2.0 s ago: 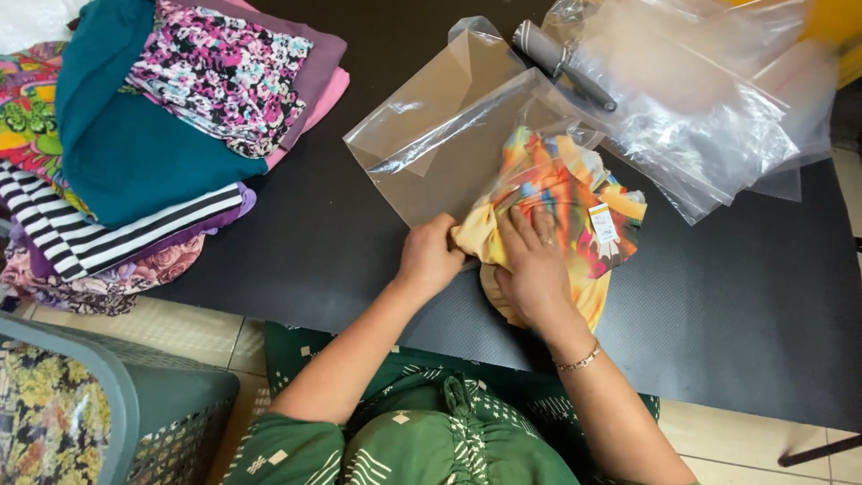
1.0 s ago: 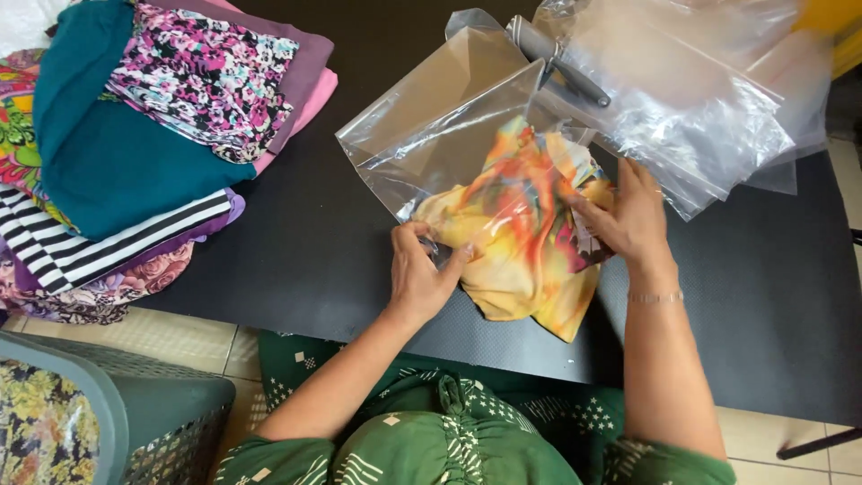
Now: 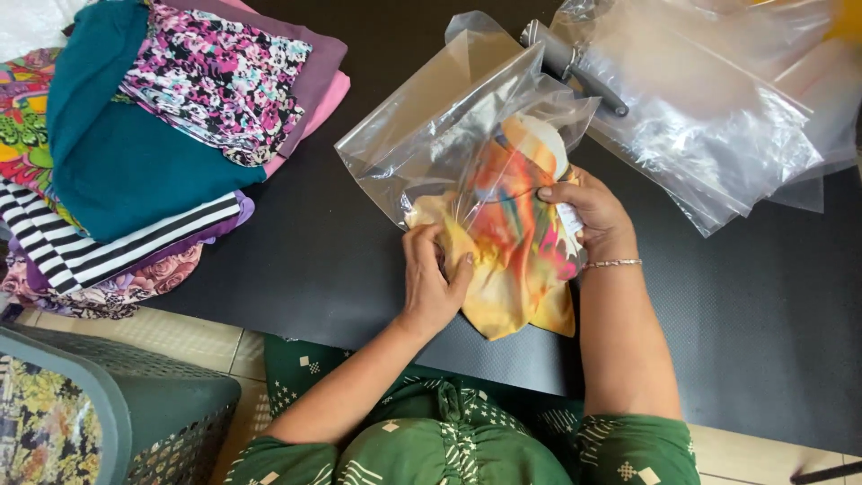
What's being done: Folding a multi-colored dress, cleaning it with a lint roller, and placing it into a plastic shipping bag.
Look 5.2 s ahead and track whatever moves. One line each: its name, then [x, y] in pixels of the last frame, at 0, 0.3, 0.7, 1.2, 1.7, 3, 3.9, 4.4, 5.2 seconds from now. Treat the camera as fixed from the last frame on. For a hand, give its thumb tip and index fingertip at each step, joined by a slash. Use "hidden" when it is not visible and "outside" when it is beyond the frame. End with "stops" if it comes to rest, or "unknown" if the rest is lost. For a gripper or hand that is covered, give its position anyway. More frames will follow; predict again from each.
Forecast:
multi-colored dress: [512, 226] [507, 213] [504, 218] [484, 212] [475, 199] [461, 182] [424, 179] [409, 213] [416, 217]
clear plastic bag: [458, 141] [443, 146] [441, 144] [427, 144] [423, 140] [411, 161] [397, 154] [412, 206] [401, 205]
left hand: [470, 258]/[442, 229] [461, 269]/[454, 264] [497, 257]/[461, 191] [504, 266]/[479, 202] [512, 270]/[476, 194] [519, 230]/[498, 178] [494, 197]/[481, 201] [557, 245]/[539, 199] [438, 175]/[433, 132]
right hand: [537, 203]/[534, 178] [545, 183]/[541, 160] [535, 182]/[534, 164] [524, 189]/[513, 168] [505, 165]/[487, 146] [482, 129]/[502, 116] [485, 198]/[485, 200] [485, 221]/[482, 206] [460, 184]/[442, 199]

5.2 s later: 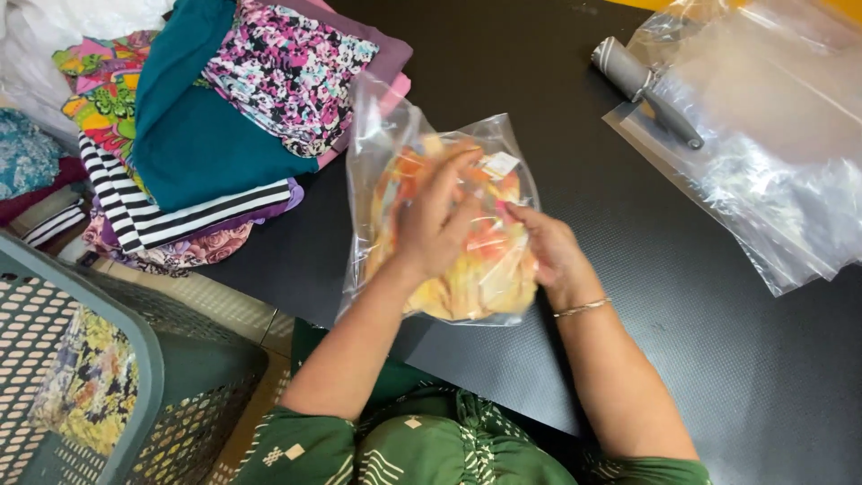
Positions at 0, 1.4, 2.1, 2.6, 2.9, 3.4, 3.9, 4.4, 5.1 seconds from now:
multi-colored dress: [451, 229] [537, 247] [531, 240] [514, 236] [513, 231] [519, 231] [501, 222] [484, 212] [489, 214]
clear plastic bag: [438, 216] [477, 223] [481, 222] [470, 223] [477, 221] [476, 219] [476, 221] [471, 225] [469, 222]
left hand: [478, 192]/[479, 147] [545, 226]/[538, 182] [581, 308]/[558, 231] [590, 287]/[571, 215] [594, 290]/[574, 216] [587, 290]/[565, 221] [581, 285]/[557, 217] [573, 284]/[547, 216] [565, 258]/[546, 203]
right hand: [502, 200]/[482, 213] [723, 204]/[633, 223] [580, 210]/[582, 184] [553, 192]/[571, 174] [572, 148]/[585, 134] [590, 279]/[592, 274] [584, 260]/[566, 253] [570, 179]/[573, 172] [555, 175]/[570, 132]

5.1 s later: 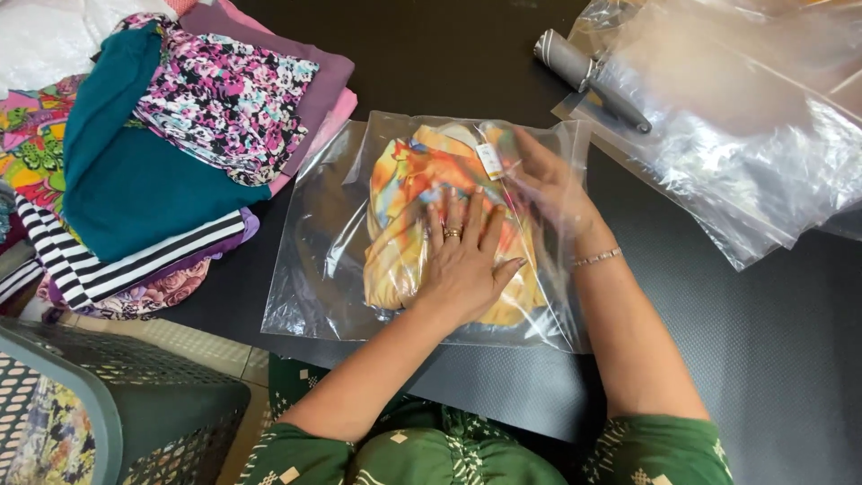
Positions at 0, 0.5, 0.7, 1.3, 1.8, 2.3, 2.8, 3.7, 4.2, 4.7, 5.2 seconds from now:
multi-colored dress: [447, 224] [427, 220] [384, 219] [363, 211] [355, 218] [437, 237] [418, 226] [420, 226] [422, 228] stops
clear plastic bag: [428, 233] [428, 234] [421, 227] [423, 222] [427, 223] [522, 286] [505, 274] [496, 276] [509, 275] [507, 275] [501, 275]
left hand: [524, 261]/[501, 207] [535, 253]/[500, 192] [532, 246]/[477, 182] [493, 242]/[452, 194] [501, 248]/[506, 205] [575, 291]/[564, 225] [533, 258]/[509, 202] [491, 228]/[478, 187] [471, 205]/[464, 167] [478, 209]/[473, 164] [478, 169]/[475, 137]
right hand: [509, 177]/[519, 133] [508, 196]/[493, 212] [462, 180]/[452, 192] [498, 135]/[439, 157] [468, 160]/[467, 174] [590, 271]/[571, 252] [496, 231]/[488, 188] [470, 310]/[463, 286] [508, 204]/[522, 190] [523, 199]/[538, 188] [508, 211]/[515, 178]

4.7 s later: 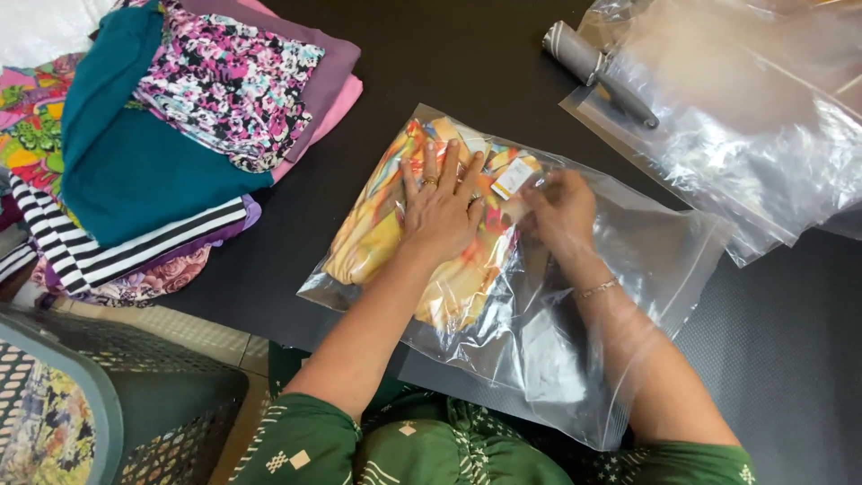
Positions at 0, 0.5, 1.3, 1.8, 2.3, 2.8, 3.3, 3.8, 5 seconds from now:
left hand: [481, 201]/[478, 155] [483, 160]/[480, 127] [539, 269]/[534, 217] [548, 270]/[542, 217] [521, 238]/[523, 208] [534, 214]/[542, 194] [557, 203]/[556, 169] stops
right hand: [526, 191]/[541, 181] [511, 203]/[520, 170] [677, 284]/[672, 254] [692, 248]/[691, 241] [495, 246]/[523, 198] [583, 241]/[620, 205] [614, 247]/[650, 216] [537, 220]/[575, 192] [618, 366]/[690, 338]

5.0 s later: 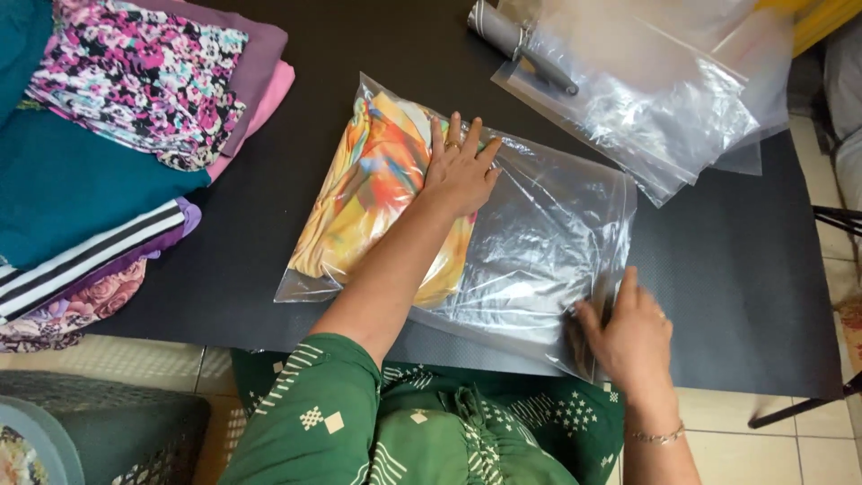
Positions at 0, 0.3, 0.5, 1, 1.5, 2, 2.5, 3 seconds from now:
multi-colored dress: [388, 199] [384, 202] [387, 202] [411, 223] [465, 243] stops
clear plastic bag: [465, 229] [462, 231] [462, 231] [503, 201] [487, 192] [477, 181] [477, 180] [483, 185]
left hand: [499, 167]/[497, 142] [499, 157]/[491, 135] [496, 141]/[479, 93] [460, 146]/[427, 145] [386, 124]/[351, 122] [476, 195]/[464, 157] [479, 185]/[474, 158] [394, 168]/[369, 160]
right hand: [577, 305]/[630, 270] [565, 314]/[617, 267] [575, 310]/[633, 273] [655, 231]/[668, 235] [593, 103]/[633, 57] [504, 254]/[545, 216] [470, 227]/[505, 190] [534, 264]/[562, 254]

